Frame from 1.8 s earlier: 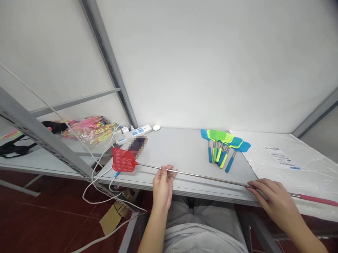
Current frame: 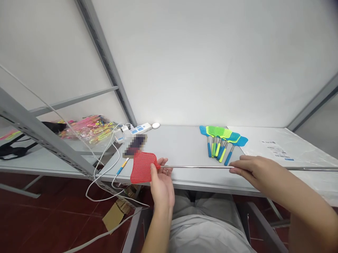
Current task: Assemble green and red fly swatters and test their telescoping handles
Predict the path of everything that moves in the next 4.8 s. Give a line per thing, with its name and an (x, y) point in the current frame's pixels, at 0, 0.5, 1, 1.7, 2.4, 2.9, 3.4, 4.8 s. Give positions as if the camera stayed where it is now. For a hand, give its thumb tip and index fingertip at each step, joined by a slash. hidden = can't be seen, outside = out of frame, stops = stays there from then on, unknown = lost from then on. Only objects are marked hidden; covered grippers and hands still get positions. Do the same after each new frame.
red mesh fly swatter head: (144, 167) (157, 169) (117, 169) (140, 175) (157, 168) (129, 168) (133, 167) (124, 163)
telescoping metal handle with red grip: (248, 167) (259, 174) (229, 167) (247, 165) (261, 163) (213, 165) (224, 163) (198, 176)
left hand: (152, 164)/(160, 160) (169, 167)/(180, 165) (140, 162)/(151, 161) (167, 165)/(177, 166) (164, 164)/(171, 160) (140, 163)/(147, 161) (143, 163)/(149, 161) (139, 161)/(148, 160)

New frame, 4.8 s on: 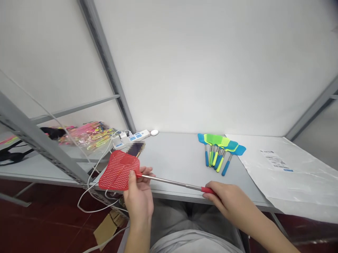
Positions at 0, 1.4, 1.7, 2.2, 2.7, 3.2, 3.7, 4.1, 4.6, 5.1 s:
red mesh fly swatter head: (119, 171) (153, 157) (170, 148) (211, 135) (225, 132) (227, 138) (227, 140) stops
telescoping metal handle with red grip: (193, 187) (197, 193) (199, 193) (209, 174) (220, 155) stops
left hand: (134, 169)/(144, 168) (172, 169)/(178, 166) (187, 168)/(194, 168) (211, 163)/(214, 166) (223, 145)/(222, 148) (223, 146)/(221, 148) (224, 148)/(221, 149) (218, 145)/(214, 147) (179, 155)/(177, 148) (176, 159)/(176, 151)
right hand: (207, 192)/(212, 198) (196, 196)/(201, 206) (200, 187)/(200, 207) (208, 173)/(202, 175) (237, 166)/(235, 169) (232, 166)/(229, 171) (230, 167)/(228, 170) (231, 170)/(229, 171) (181, 166)/(182, 156) (178, 161)/(182, 154)

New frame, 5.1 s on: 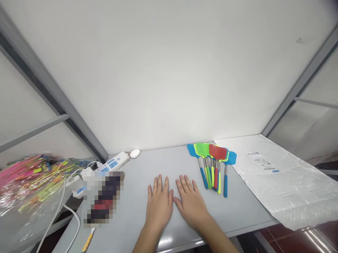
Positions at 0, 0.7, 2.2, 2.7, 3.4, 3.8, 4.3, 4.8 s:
red mesh fly swatter head: (218, 152) (218, 152) (183, 156) (175, 156) (173, 158) (173, 158) (167, 138) (211, 171)
telescoping metal handle with red grip: (217, 174) (217, 174) (162, 178) (147, 162) (147, 161) (149, 160) (146, 162) (178, 186)
bunch of green and blue fly swatters: (213, 163) (213, 163) (176, 164) (162, 163) (162, 160) stops
left hand: (171, 190)/(168, 178) (171, 190)/(167, 178) (178, 172)/(176, 157) (157, 166)/(166, 155) (185, 201)/(183, 184) (157, 159)/(157, 154) (156, 157)/(159, 155) (195, 181)/(191, 178)
right hand: (174, 196)/(176, 180) (178, 205)/(176, 186) (161, 212)/(165, 187) (197, 184)/(195, 170) unknown

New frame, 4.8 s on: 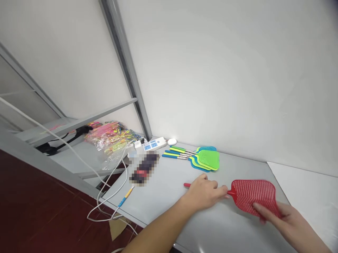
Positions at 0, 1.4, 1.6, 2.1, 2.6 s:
red mesh fly swatter head: (254, 196) (262, 207) (237, 199) (244, 197) (244, 197)
telescoping metal handle with red grip: (206, 190) (191, 185) (189, 188) (208, 195) (224, 210)
left hand: (227, 196)/(223, 190) (215, 200)/(203, 196) (209, 198)/(203, 199) (239, 215)/(230, 198) (211, 197)/(205, 199)
right hand: (256, 204)/(261, 212) (274, 219)/(257, 199) (245, 214)/(235, 194) (230, 202)/(229, 212) (228, 215)/(229, 221)

